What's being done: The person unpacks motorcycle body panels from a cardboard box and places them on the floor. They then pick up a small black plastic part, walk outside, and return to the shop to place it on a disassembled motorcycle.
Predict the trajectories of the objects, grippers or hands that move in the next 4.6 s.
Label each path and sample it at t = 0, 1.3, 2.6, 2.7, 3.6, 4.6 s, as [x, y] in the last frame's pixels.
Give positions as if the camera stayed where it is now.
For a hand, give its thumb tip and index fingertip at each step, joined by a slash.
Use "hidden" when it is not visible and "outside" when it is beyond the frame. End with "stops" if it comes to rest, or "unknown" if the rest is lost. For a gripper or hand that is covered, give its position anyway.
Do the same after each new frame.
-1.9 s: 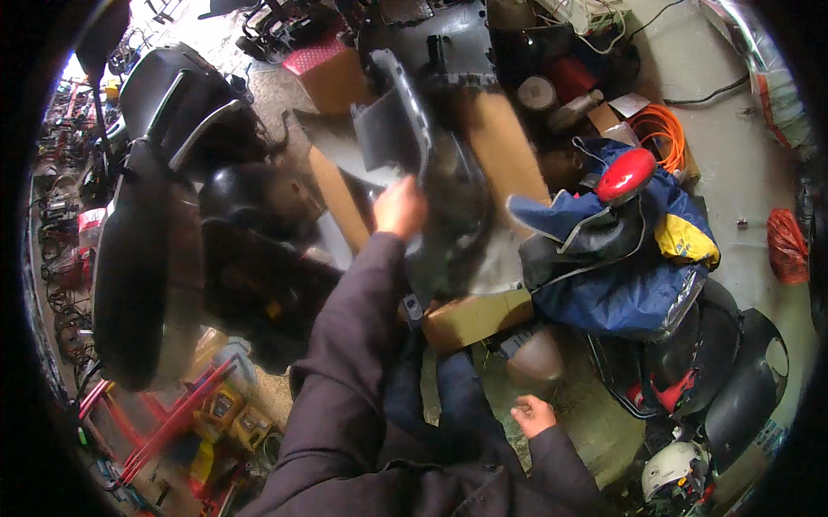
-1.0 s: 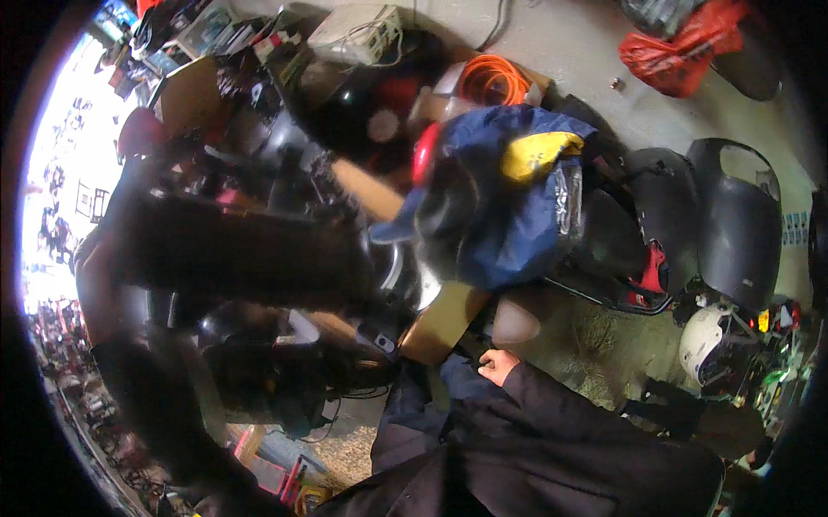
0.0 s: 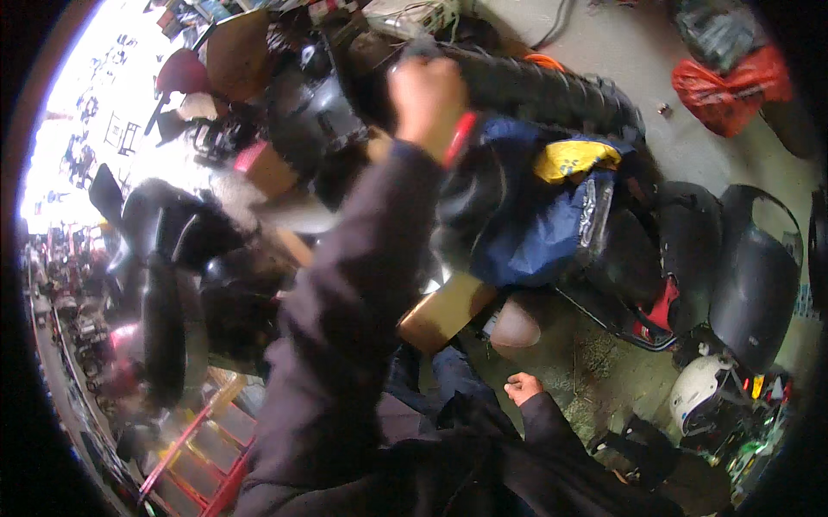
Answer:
dark gray U-shaped frame panel: [517, 88] [495, 154] [509, 37] [517, 40] [556, 20] [556, 20]
silver curved grab rail: [350, 266] [350, 266] [350, 266] [350, 266] [350, 266] [389, 274]
left hand: [438, 87]/[438, 78] [393, 372]/[389, 364] [396, 369]/[392, 364] [397, 368]/[393, 363] [402, 372]/[399, 367] [411, 388]/[412, 384]
right hand: [504, 387]/[510, 382] [403, 243]/[425, 229] [412, 62]/[398, 65] [432, 71]/[415, 77] [413, 277]/[415, 280] [402, 254]/[407, 255]

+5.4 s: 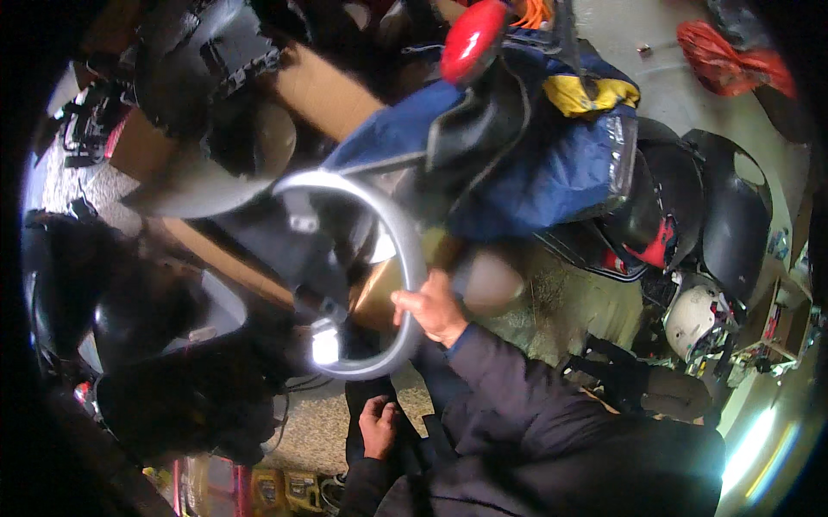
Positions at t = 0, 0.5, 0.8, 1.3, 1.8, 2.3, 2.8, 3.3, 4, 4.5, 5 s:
silver curved grab rail: [411, 265] [604, 99] [558, 91] [494, 124] [465, 122] stops
white oval panel with black housing: [222, 165] [222, 165] [222, 165] [222, 165] [222, 165] [234, 172] [232, 179] [316, 147] [663, 48] [573, 22] [545, 24]
left hand: [390, 405]/[387, 399] [411, 403]/[405, 397] [416, 402]/[410, 397] [412, 396]/[408, 392] [405, 396]/[408, 392] [407, 397]/[403, 390] [398, 397]/[399, 393] [383, 399]/[380, 391] [396, 397]/[388, 391] [379, 400]/[375, 399] [376, 378]/[370, 375]
right hand: [396, 293]/[399, 283] [579, 64]/[582, 50] [533, 56]/[536, 56] [497, 85]/[504, 69] [295, 180]/[298, 183] [288, 183]/[284, 177] [312, 209]/[303, 193] [484, 248]/[468, 215] [694, 125]/[684, 110] [624, 67]/[624, 63] [593, 127]/[589, 135]

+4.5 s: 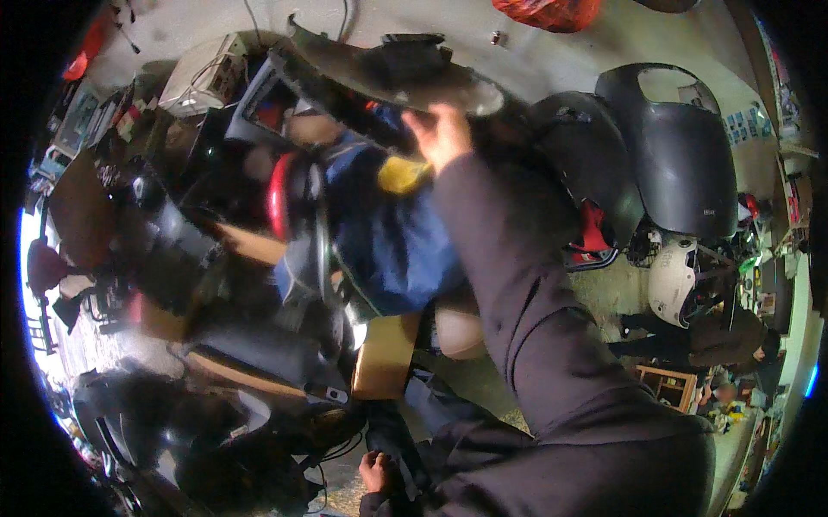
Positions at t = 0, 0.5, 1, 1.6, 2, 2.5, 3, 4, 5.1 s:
white oval panel with black housing: [404, 72] [362, 85] stops
long dark gray side panel: [265, 349] [265, 349] [265, 349] [265, 349] [265, 349] [265, 349] [270, 356] [260, 363] [245, 333]
left hand: [381, 455]/[381, 454] [368, 439]/[366, 438] [369, 426]/[367, 427] [392, 438]/[389, 436] [400, 452]/[400, 449] [394, 460]/[398, 458] [387, 467]/[393, 463] [392, 458]/[393, 455] [271, 404]/[273, 394]
right hand: [434, 104]/[433, 99] [400, 208]/[398, 218] [415, 364]/[415, 369] [422, 373]/[421, 373] [396, 392]/[399, 391] [342, 389]/[348, 382] [327, 371]/[343, 356] [335, 367]/[335, 389] [405, 388]/[403, 402]

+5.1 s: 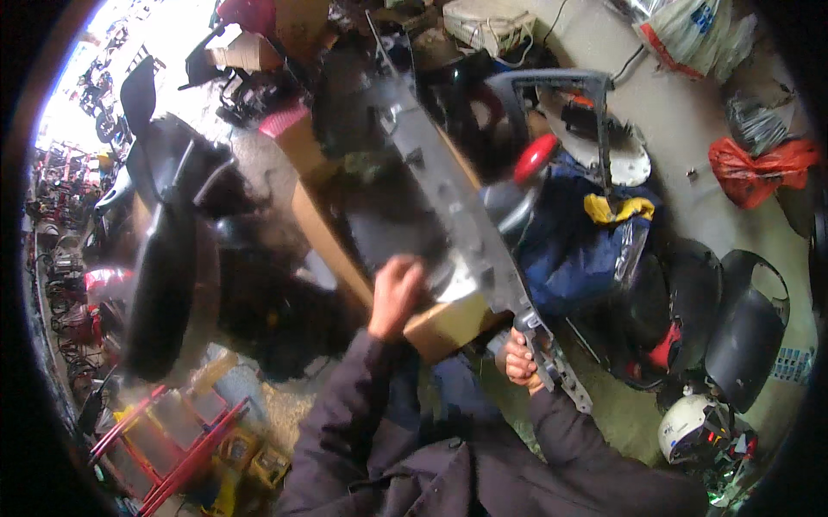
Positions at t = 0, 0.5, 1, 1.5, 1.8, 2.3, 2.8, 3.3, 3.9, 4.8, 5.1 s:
long dark gray side panel: [455, 207] [458, 253] [504, 239] [520, 223] [632, 220] [643, 201] [566, 212] stops
black curved ribbed plastic cover: [388, 226] [388, 226] [388, 226] [388, 226] [388, 226] [388, 226] [388, 226] [388, 226] [388, 226] [387, 241] [383, 246]
left hand: [418, 271]/[420, 266] [435, 269]/[433, 270] [496, 292]/[495, 281] [507, 263]/[511, 250] [500, 296]/[500, 286] [422, 339]/[423, 338] [426, 364]/[427, 361] [413, 384]/[415, 382] [399, 390]/[405, 391] [396, 391]/[401, 392] [391, 384]/[397, 382]
right hand: [530, 336]/[525, 344] [533, 362]/[520, 371] [565, 381]/[561, 390] [571, 371]/[563, 378] [636, 354]/[625, 357] [643, 283]/[631, 290] [614, 277]/[594, 282] [457, 309]/[454, 315] [430, 296]/[430, 301] [423, 276]/[422, 276] [431, 287]/[429, 292]

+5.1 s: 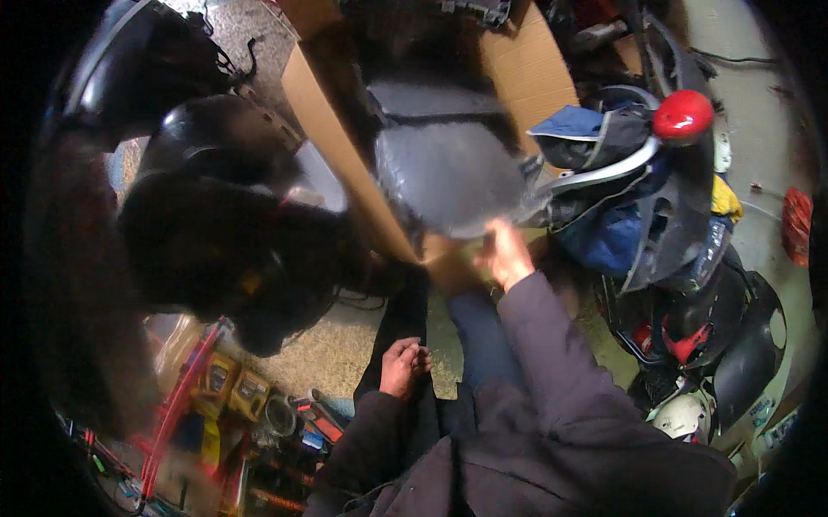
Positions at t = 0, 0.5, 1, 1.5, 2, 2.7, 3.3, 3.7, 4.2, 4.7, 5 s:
black curved ribbed plastic cover: [446, 162] [464, 312] [495, 395] [418, 478] [294, 510] [180, 504] [102, 416] [58, 355] hidden hidden hidden
left hand: [415, 345]/[419, 340] [407, 348]/[411, 333] [424, 392]/[438, 375] [405, 491]/[397, 467] outside outside/[199, 510] [112, 424]/[108, 414] [65, 362]/[65, 358] unknown
right hand: [488, 222]/[482, 228] [490, 334]/[480, 342] [518, 403]/[506, 404] [499, 448]/[486, 436] [367, 492]/[363, 482] [209, 482]/[216, 477] [116, 388]/[120, 389] [79, 323]/[83, 324] [40, 226]/[41, 228] unknown

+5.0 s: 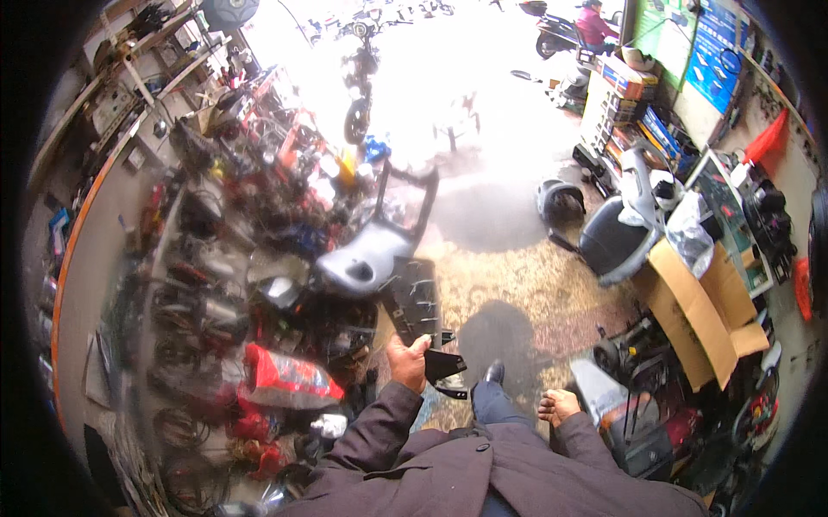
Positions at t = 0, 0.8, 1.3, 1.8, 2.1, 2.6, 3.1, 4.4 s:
black curved ribbed plastic cover: [417, 317] [456, 105] [472, 59] [478, 45] [489, 31] [482, 24] [474, 15] [441, 22]
left hand: [428, 337]/[419, 324] [464, 114]/[459, 111] [480, 66]/[476, 66] [487, 48]/[483, 49] [494, 35]/[492, 36] [488, 27]/[486, 28] [475, 17]/[472, 18] [400, 29]/[398, 32]
right hand: [549, 389]/[550, 396] [538, 160]/[538, 164] [516, 85]/[515, 90] [541, 71]/[541, 74] [538, 58]/[538, 61] [511, 27]/[511, 30] [487, 16]/[484, 12] [447, 17]/[448, 16]

